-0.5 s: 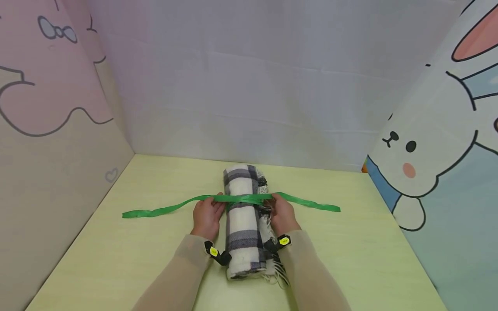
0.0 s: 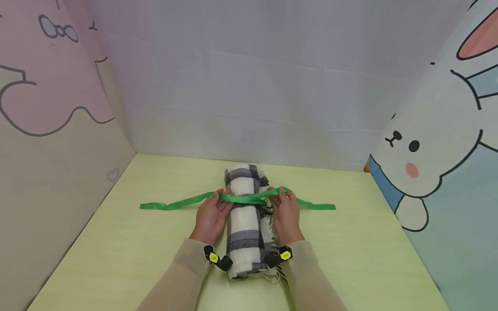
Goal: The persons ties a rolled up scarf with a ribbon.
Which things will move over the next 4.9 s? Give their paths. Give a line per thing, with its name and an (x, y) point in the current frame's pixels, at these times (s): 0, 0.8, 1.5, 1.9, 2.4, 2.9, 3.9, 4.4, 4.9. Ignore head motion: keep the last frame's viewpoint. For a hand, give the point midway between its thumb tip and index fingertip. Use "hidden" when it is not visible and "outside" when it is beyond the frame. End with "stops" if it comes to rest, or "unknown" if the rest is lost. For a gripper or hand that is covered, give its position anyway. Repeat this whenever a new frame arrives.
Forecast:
green satin ribbon: (245, 200) (248, 208) (251, 194) (252, 191) (251, 190) (251, 195) (248, 201) stops
left hand: (218, 190) (239, 185) (252, 187) (250, 189) (249, 186) (249, 193) (243, 205) (243, 201) (245, 196)
right hand: (278, 188) (259, 190) (248, 192) (250, 198) (250, 197) (249, 200) (255, 198) (249, 199) (249, 196)

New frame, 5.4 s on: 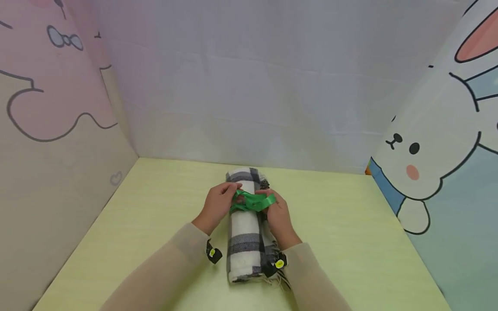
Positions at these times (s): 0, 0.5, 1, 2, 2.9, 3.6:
left hand: (238, 185) (218, 185) (199, 188) (169, 192) (155, 194) (147, 194)
right hand: (261, 190) (285, 191) (305, 196) (317, 199) (332, 200) (335, 204)

